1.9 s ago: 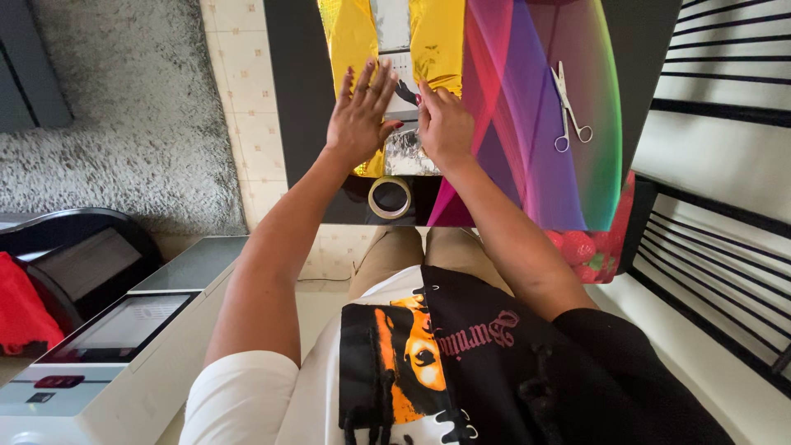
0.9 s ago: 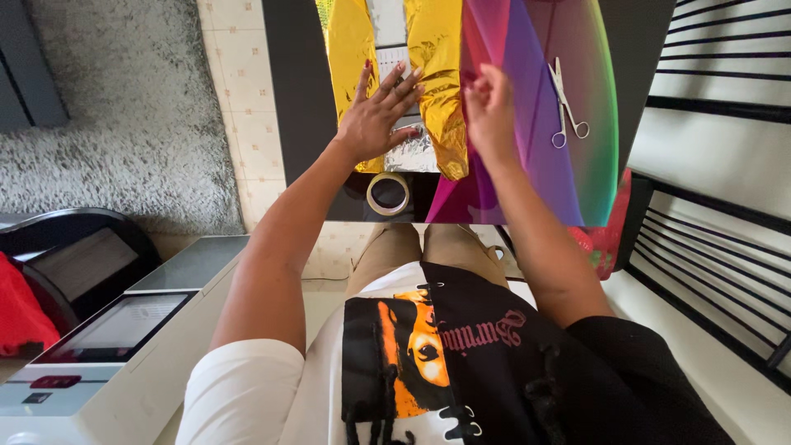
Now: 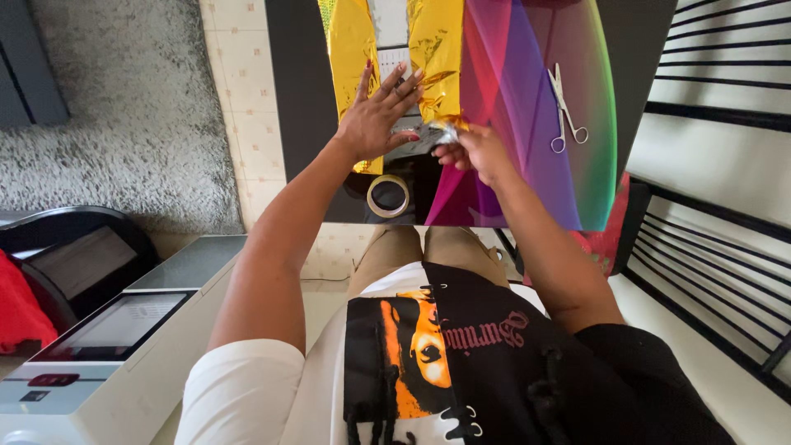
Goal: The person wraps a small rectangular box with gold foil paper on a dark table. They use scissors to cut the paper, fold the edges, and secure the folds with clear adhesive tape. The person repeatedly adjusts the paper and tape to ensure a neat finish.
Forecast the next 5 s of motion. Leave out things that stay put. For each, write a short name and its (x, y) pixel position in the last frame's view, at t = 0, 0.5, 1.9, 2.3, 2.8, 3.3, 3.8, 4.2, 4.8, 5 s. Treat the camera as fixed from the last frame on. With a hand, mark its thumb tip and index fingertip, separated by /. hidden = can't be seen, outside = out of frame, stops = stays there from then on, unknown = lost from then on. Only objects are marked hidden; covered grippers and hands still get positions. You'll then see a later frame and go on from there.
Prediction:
gold foil wrapping sheet with silver backing: (395, 70) (394, 71) (397, 76) (394, 78) (399, 76) (398, 89) (398, 92) (395, 79) stops
left hand: (418, 140)/(421, 88) (414, 136)/(420, 93) (421, 153)/(423, 92) (421, 155)/(422, 96) (422, 156)/(423, 95) (421, 153)/(420, 96) (421, 153)/(414, 97) (422, 154)/(421, 95) (416, 148)/(412, 95) (401, 146)/(365, 95)
right hand: (456, 128)/(444, 135) (450, 91)/(445, 106) (432, 83)/(429, 45) (456, 26)/outside (437, 2)/outside (438, 78)/(436, 79) (454, 86)/(446, 85) (488, 31)/(506, 5) (433, 85)/(428, 48) (425, 87)/(429, 45)

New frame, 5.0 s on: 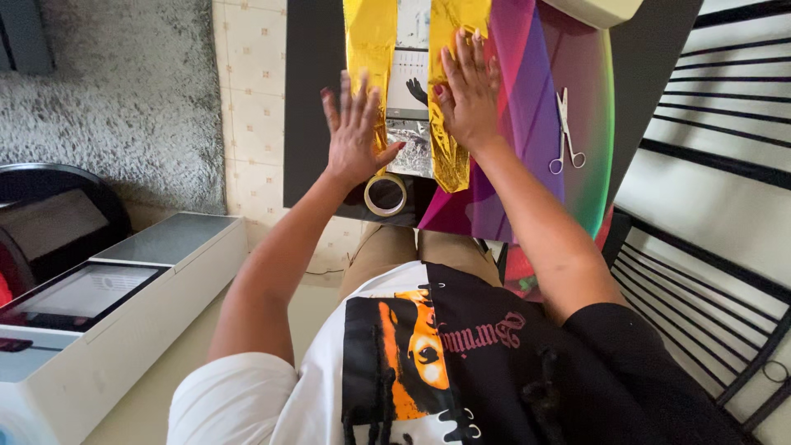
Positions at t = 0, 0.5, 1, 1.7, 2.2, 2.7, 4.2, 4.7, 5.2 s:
gold foil wrapping sheet with silver backing: (412, 72) (417, 81) (427, 78) (420, 70) (420, 68) (431, 69) (433, 79) stops
left hand: (404, 142)/(376, 84) (338, 142)/(329, 104) (300, 106)/(297, 100) (288, 88)/(288, 94) (295, 70)/(289, 69) (375, 84)/(370, 87) (376, 148)/(371, 134) (384, 111)/(385, 49) (392, 110)/(385, 48)
right hand: (436, 85)/(446, 43) (504, 106)/(549, 74) (410, 127)/(398, 47) (410, 123)/(398, 46) (409, 124)/(397, 50) (410, 123)/(397, 54) (399, 133)/(386, 72) stops

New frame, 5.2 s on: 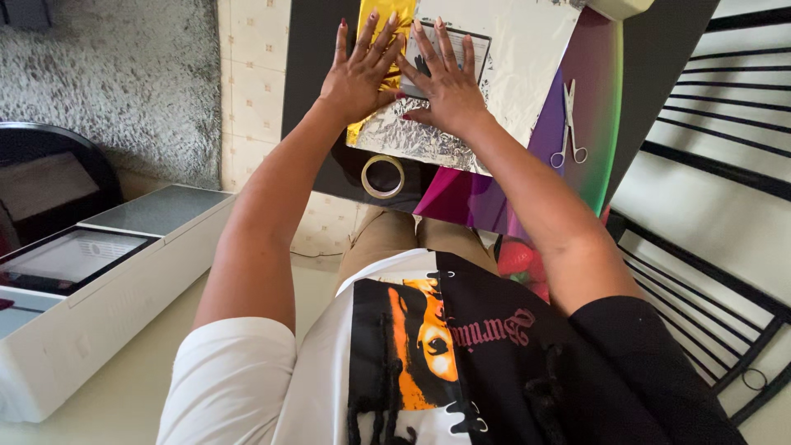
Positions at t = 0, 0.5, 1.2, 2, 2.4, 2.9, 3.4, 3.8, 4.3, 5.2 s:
gold foil wrapping sheet with silver backing: (455, 64) (458, 68) (486, 81) stops
roll of clear yellowish tape: (382, 177) (385, 178) (438, 196) (441, 222) (433, 225) (438, 225) (440, 235) (446, 238) (437, 211) (468, 199)
left hand: (404, 97)/(403, 32) (414, 106)/(404, 32) (410, 154)/(421, 140) (429, 151)/(435, 130) (420, 150)/(432, 141) (426, 158)/(434, 144) (424, 154)/(434, 141) (422, 143)/(430, 124) (409, 128)/(416, 108) (429, 148)/(446, 138)
right hand: (404, 122)/(395, 57) (396, 179)/(410, 168) (446, 149)/(446, 139) (463, 165)/(447, 170) (446, 205)/(426, 185) (442, 198)/(423, 195) (444, 210)/(420, 203) (452, 207)/(423, 217) (441, 203)/(418, 199) (497, 167)/(462, 145)

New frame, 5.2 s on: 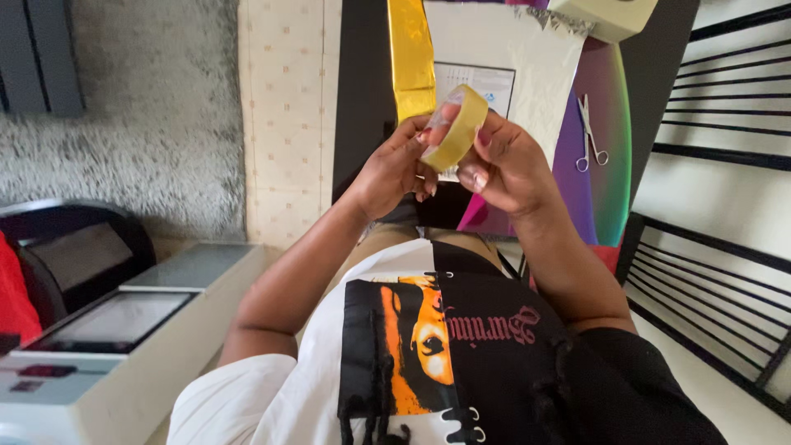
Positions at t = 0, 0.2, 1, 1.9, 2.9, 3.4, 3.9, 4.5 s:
roll of clear yellowish tape: (452, 127) (456, 121) (454, 94) (426, 94) (410, 103) (412, 104) (410, 104) (407, 117)
left hand: (422, 131)/(439, 123) (426, 126)/(438, 124) (440, 125)/(453, 131) (438, 130)/(434, 111) (431, 136)/(426, 108) stops
right hand: (486, 128)/(451, 114) (491, 103)/(457, 103) (469, 87)/(450, 97) (454, 103)/(455, 86) (450, 112)/(445, 100) (452, 118)/(448, 112) (448, 112)/(447, 113) (443, 121)/(454, 119)

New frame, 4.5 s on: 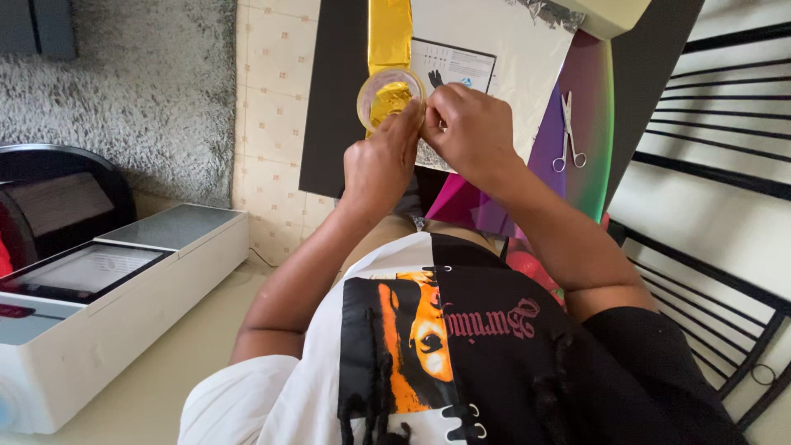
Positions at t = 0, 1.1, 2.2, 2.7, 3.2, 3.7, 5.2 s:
roll of clear yellowish tape: (391, 104) (420, 130) (435, 131) (449, 119) (446, 118) (444, 105) (382, 91)
left hand: (416, 132)/(414, 100) (412, 140)/(418, 104) (357, 108)/(368, 96) (406, 270)/(431, 266) (351, 376)/(403, 381) (424, 125)/(423, 101) (354, 99)/(363, 93)
right hand: (427, 112)/(438, 111) (437, 137)/(434, 144) (449, 141)/(441, 140) (470, 132)/(458, 128) (465, 147)/(455, 137) (435, 147)/(433, 120) (470, 307)/(470, 301)

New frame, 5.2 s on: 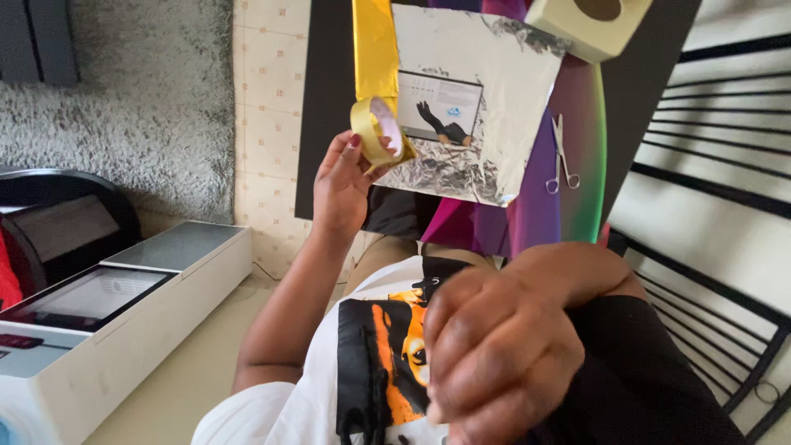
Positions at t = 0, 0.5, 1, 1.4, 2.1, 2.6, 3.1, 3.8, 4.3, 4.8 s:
roll of clear yellowish tape: (377, 131) (337, 136) (338, 125) (377, 118) (425, 144) (441, 170) (451, 182) (458, 175) (456, 174) (431, 174)
left hand: (350, 140)/(359, 133) (320, 145)/(328, 142) (323, 136)/(329, 134) (382, 151)/(374, 132) (427, 174)/(426, 152) (441, 189)/(440, 165) (458, 205)/(455, 183) (470, 198)/(462, 179) (467, 196)/(459, 174) (453, 193)/(450, 176)
right hand: (457, 375)/(456, 370) outside outside (390, 140)/(390, 122) (441, 175)/(449, 169) (454, 195)/(461, 190) (468, 211)/(474, 209) (481, 198)/(489, 195) (484, 187)/(483, 183) (462, 187)/(473, 183)

